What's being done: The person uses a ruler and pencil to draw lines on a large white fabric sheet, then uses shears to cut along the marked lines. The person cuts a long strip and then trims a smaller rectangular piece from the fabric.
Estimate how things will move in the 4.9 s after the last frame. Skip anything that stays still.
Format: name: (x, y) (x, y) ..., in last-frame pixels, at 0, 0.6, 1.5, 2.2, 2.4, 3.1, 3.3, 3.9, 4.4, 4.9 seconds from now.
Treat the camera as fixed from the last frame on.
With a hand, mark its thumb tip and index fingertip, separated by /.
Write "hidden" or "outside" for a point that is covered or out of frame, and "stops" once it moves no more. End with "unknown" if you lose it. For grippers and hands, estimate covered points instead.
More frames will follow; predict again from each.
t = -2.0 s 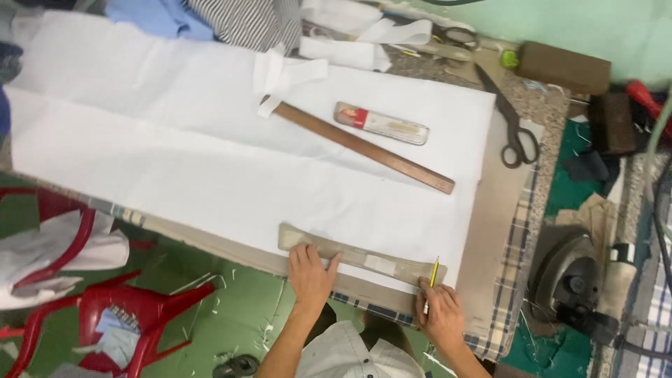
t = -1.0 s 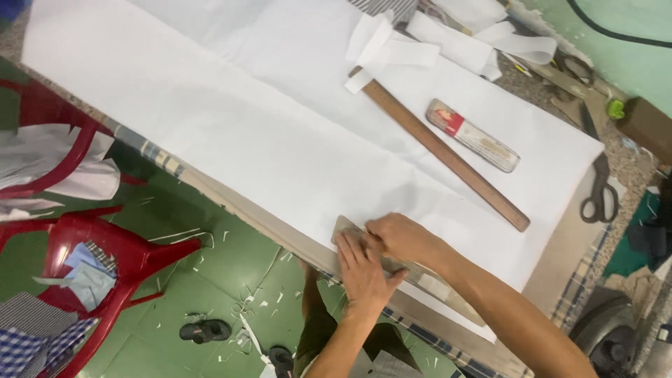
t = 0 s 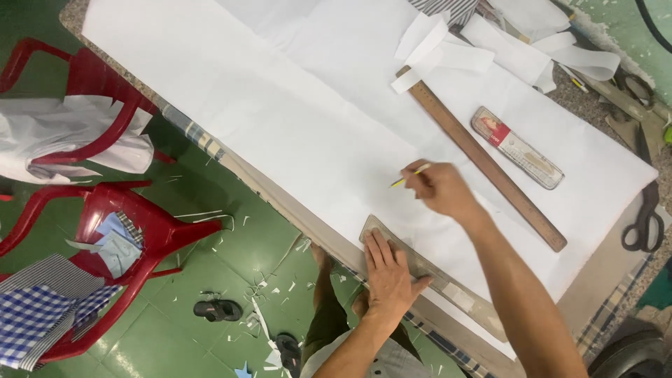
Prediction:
beige curved template: (433, 278) (444, 285) (445, 265) (432, 202) stops
yellow pencil: (410, 175) (390, 274) (474, 356) (440, 310) (441, 317) (448, 318) (471, 359) (457, 374) (459, 341) (460, 340)
wooden ruler: (482, 160) (482, 160) (482, 160) (479, 160) (472, 157) (505, 129) (644, 82) (465, 260) (494, 249) (514, 262)
bunch of white fabric strips: (435, 47) (435, 47) (435, 47) (435, 47) (435, 47) (435, 47) (435, 47) (435, 47) (395, 101) (465, 64)
left hand: (434, 277)/(389, 245) (389, 244)/(413, 267) (396, 267)/(402, 251) (464, 180)/(471, 169) (463, 166)/(479, 156) (474, 124)/(485, 122) (549, 112)/(554, 107) (472, 324)/(470, 322) (396, 115)/(383, 117) (500, 25)/(486, 27)
right hand: (403, 176)/(408, 188) (391, 276)/(387, 268) (465, 340)/(472, 348) (439, 303)/(438, 295) (442, 307)/(441, 299) (447, 313)/(451, 306) (475, 349)/(474, 335) (436, 368)/(458, 356) (438, 335)/(462, 328) (444, 321)/(463, 328)

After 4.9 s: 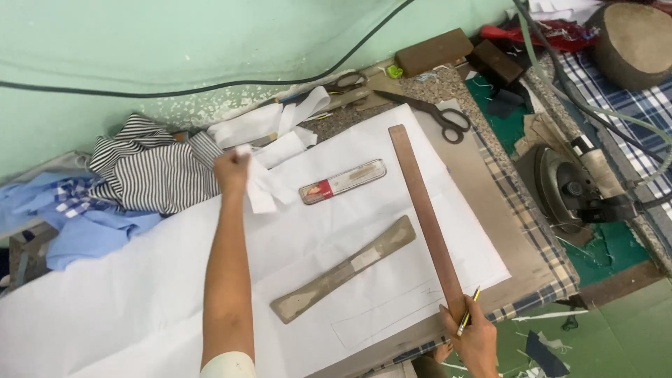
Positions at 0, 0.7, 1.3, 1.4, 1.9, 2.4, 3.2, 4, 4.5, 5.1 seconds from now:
beige curved template: (344, 270) (344, 270) (344, 270) (344, 270) (344, 270) (344, 270) (344, 270) (344, 270) (334, 246) (235, 153)
yellow pencil: (468, 312) (524, 361) (572, 354) (579, 351) (539, 284) (506, 273) (501, 272) (520, 357) outside outside
wooden ruler: (428, 226) (445, 293) (480, 300) (485, 301) (499, 299) (497, 291) (496, 289) (493, 306) (467, 305) (331, 350)
bunch of white fabric strips: (262, 181) (231, 130) stops
left hand: (247, 154)/(242, 165) (476, 304)/(477, 307) (488, 290)/(456, 277) (496, 297)/(462, 276) (506, 302)/(479, 252) (504, 300)/(480, 250) (503, 300)/(479, 250) (470, 296)/(443, 261) (323, 269)/(320, 269) (329, 350)/(302, 309)
right hand: (446, 317)/(462, 300) (519, 374)/(511, 347) (588, 366)/(563, 335) (592, 358)/(565, 337) (527, 281)/(525, 282) (496, 272)/(496, 274) (495, 271)/(494, 272) (517, 353)/(504, 348) (487, 374)/(477, 370) outside

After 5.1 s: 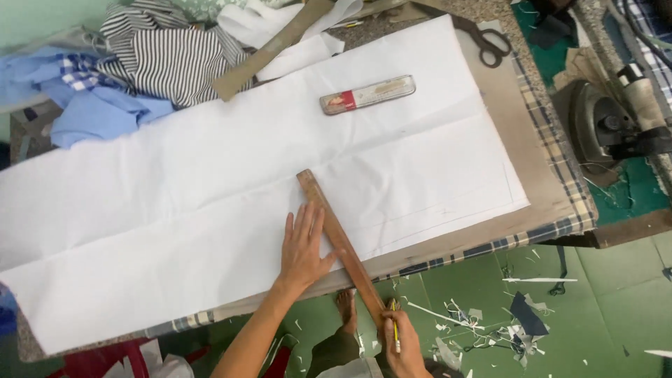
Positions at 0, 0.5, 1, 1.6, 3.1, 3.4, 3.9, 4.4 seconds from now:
yellow pencil: (396, 328) (428, 269) (377, 245) (373, 248) (385, 171) stops
wooden ruler: (346, 252) (364, 293) (364, 291) (363, 289) (363, 192) (364, 190) (367, 191) (361, 190)
large black shears: (470, 30) (470, 30) (470, 30) (470, 30) (470, 30) (462, 26) (484, 134) (407, 318)
left hand: (346, 250)/(321, 208) (368, 280)/(334, 235) (368, 279)/(335, 235) (368, 279)/(335, 235) (332, 196)/(299, 190) (333, 194)/(301, 188) (332, 199)/(298, 194) (322, 242)/(298, 222)
right hand: (388, 323)/(383, 317) (408, 268)/(403, 265) (363, 248)/(365, 253) (358, 251)/(361, 252) (491, 91)/(485, 58) (482, 53)/(477, 38) (477, 179)/(468, 174) (432, 345)/(427, 351)

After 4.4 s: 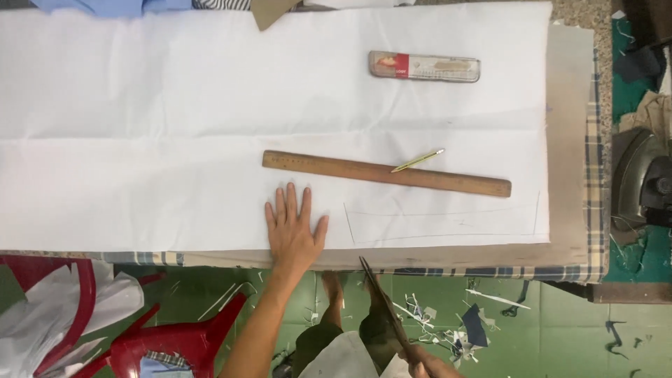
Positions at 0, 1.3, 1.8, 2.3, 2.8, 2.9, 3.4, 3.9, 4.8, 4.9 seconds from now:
large black shears: (392, 320) (363, 290) (365, 291) (364, 290) (363, 288) (365, 287) (497, 326) (545, 323) (544, 286) (541, 288)
left hand: (327, 217)/(306, 187) (314, 211)/(300, 186) (315, 212)/(301, 185) (315, 212)/(302, 186) (315, 212)/(301, 186) (315, 213)/(301, 186) (328, 211)/(307, 184) (531, 235)/(529, 207) (538, 217)/(547, 193) (538, 217)/(546, 192)
right hand: (408, 353)/(398, 355) (366, 322)/(363, 325) (368, 322)/(364, 325) (367, 322)/(365, 328) (367, 320)/(363, 322) (368, 320)/(364, 323) outside/(471, 363) (539, 364)/(527, 358) (538, 315)/(519, 321) (533, 314)/(515, 321)

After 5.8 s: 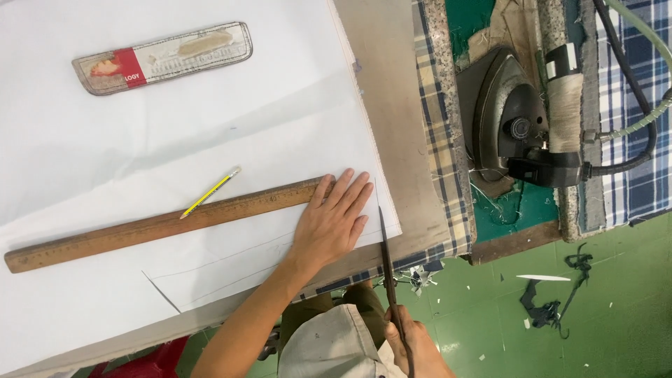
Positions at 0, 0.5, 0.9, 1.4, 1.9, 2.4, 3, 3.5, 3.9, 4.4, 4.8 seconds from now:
large black shears: (391, 289) (392, 284) (389, 276) (495, 242) (563, 39) (488, 110) (350, 227) (306, 251) (381, 187) (442, 179) (435, 174)
large white fabric sheet: (184, 163) (184, 163) (184, 163) (184, 163) (184, 163) (184, 163) (100, 179) (21, 206) (174, 234) stops
left hand: (369, 217)/(372, 183) (369, 218)/(371, 182) (368, 218)/(370, 182) (305, 233)/(283, 202) (332, 232)/(294, 210) (281, 269)/(239, 286) (91, 280)/(43, 291) (15, 270)/outside (175, 288)/(121, 297) (395, 239)/(350, 242) (395, 238)/(348, 243)
right hand: (385, 322)/(384, 325) (388, 314)/(385, 317) (385, 306)/(385, 312) (485, 281)/(499, 278) (554, 108)/(579, 100) (547, 149)/(527, 120) (381, 235)/(353, 208) (333, 272)/(313, 230) (421, 219)/(409, 201) (480, 184)/(476, 177) (466, 187)/(473, 175)

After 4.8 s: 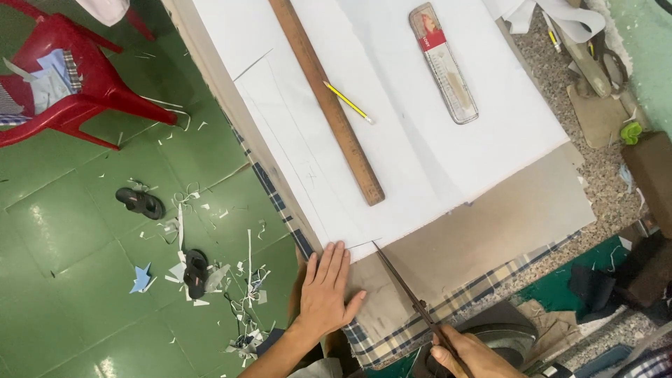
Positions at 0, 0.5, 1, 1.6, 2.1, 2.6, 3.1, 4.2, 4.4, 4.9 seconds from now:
large black shears: (422, 310) (422, 303) (404, 291) (400, 284) (401, 283) (403, 284) (381, 259) (367, 237) (360, 226) (363, 229)
large white fabric sheet: (373, 110) (373, 110) (373, 110) (373, 110) (373, 110) (373, 110) (356, 87) (351, 75) (348, 71) (342, 69)
left hand: (365, 291)/(347, 250) (346, 262)/(333, 229) (333, 229)/(319, 200) (332, 228)/(318, 199) (333, 227)/(318, 198) (333, 228)/(319, 199) (323, 214)/(309, 186) (309, 178)/(296, 149) stops
right hand: (429, 340)/(429, 346) (440, 333)/(426, 341) (411, 317)/(408, 307) (405, 314)/(412, 302) (407, 311)/(409, 310) (415, 313)/(411, 314) (383, 282)/(385, 285) (367, 258)/(372, 257) (354, 251)/(368, 242) (358, 251)/(367, 246)

